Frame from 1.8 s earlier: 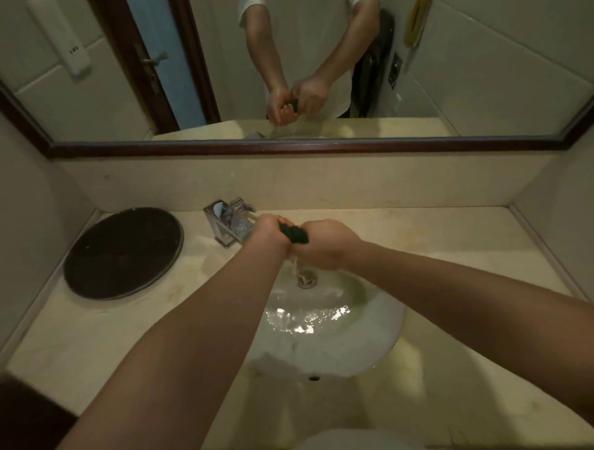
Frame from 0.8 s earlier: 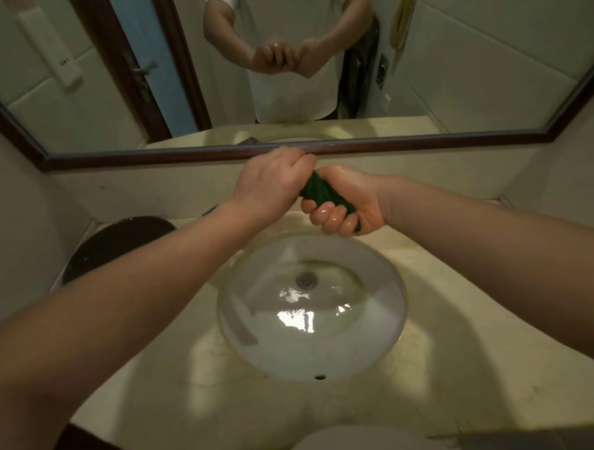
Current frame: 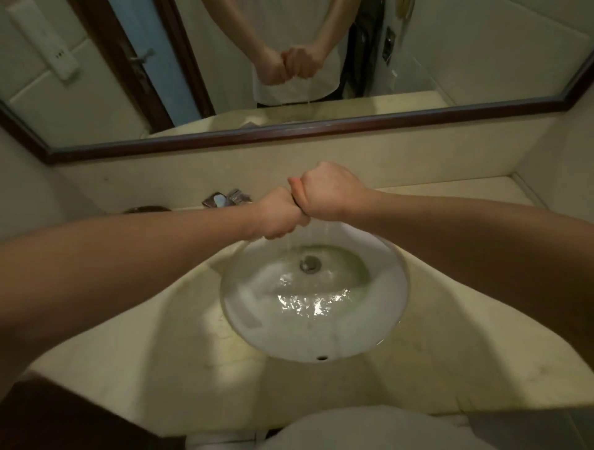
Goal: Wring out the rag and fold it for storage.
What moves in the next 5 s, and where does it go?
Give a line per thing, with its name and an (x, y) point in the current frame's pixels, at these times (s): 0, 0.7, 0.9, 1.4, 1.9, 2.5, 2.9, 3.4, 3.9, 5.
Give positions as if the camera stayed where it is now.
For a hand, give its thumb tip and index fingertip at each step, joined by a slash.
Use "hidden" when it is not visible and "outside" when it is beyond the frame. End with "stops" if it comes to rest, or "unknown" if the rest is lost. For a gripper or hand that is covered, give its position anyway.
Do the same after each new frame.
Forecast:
dark green rag: (298, 203) (311, 237) (311, 248) (346, 249) (322, 232) (316, 250) (302, 258) (300, 265) (307, 246) (310, 277)
left hand: (301, 224)/(297, 222) (305, 267)/(302, 254) (305, 278)/(314, 264) (333, 228)/(338, 202) (316, 233)/(309, 234) (302, 254)/(304, 258) (282, 270)/(276, 267) (300, 278)/(299, 261) (280, 232)/(296, 234) (293, 201)/(301, 204)
right hand: (288, 175)/(307, 194) (304, 245)/(305, 227) (306, 252)/(306, 241) (327, 243)/(339, 263) (329, 225)/(329, 224) (318, 232)/(319, 246) (315, 236)/(316, 257) (305, 256)/(305, 266) (318, 241)/(305, 247) (329, 218)/(326, 216)

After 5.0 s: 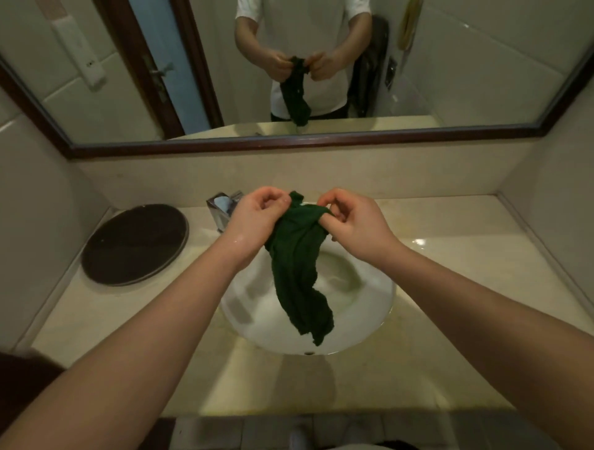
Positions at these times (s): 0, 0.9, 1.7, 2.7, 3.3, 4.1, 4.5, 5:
dark green rag: (299, 264) (413, 243) (440, 224) (440, 338) (444, 330) (429, 338) (409, 354) (350, 349)
left hand: (288, 196)/(295, 199) (378, 178)/(389, 181) (405, 159)/(415, 167) (401, 293)/(398, 289) (416, 331)/(423, 326) (436, 368)/(427, 382) (391, 365)/(376, 353) (338, 359)/(337, 351)
right hand: (319, 213)/(316, 211) (454, 195)/(441, 187) (490, 184)/(484, 182) (472, 318)/(472, 311) (471, 351)/(468, 348) (462, 358)/(449, 347) (408, 339)/(402, 315) (365, 332)/(366, 330)

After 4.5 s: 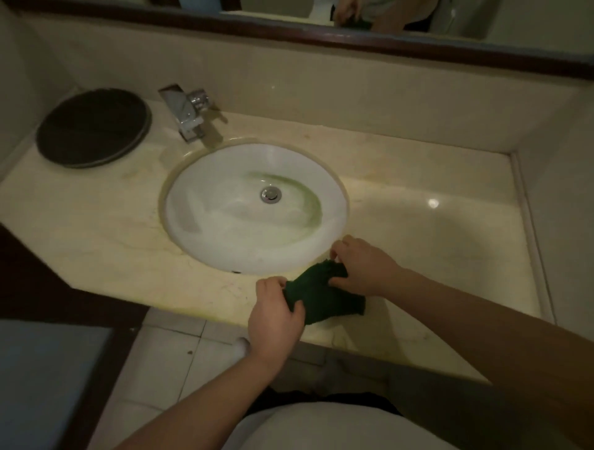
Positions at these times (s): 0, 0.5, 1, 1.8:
dark green rag: (322, 294) (258, 275) (99, 161) (97, 140)
left hand: (299, 299)/(289, 285) (239, 280)/(242, 273) (75, 161)/(61, 147) (100, 159)/(100, 146)
right hand: (328, 281)/(333, 258) (278, 263)/(285, 262) (112, 143)/(125, 142) (107, 150)/(115, 135)

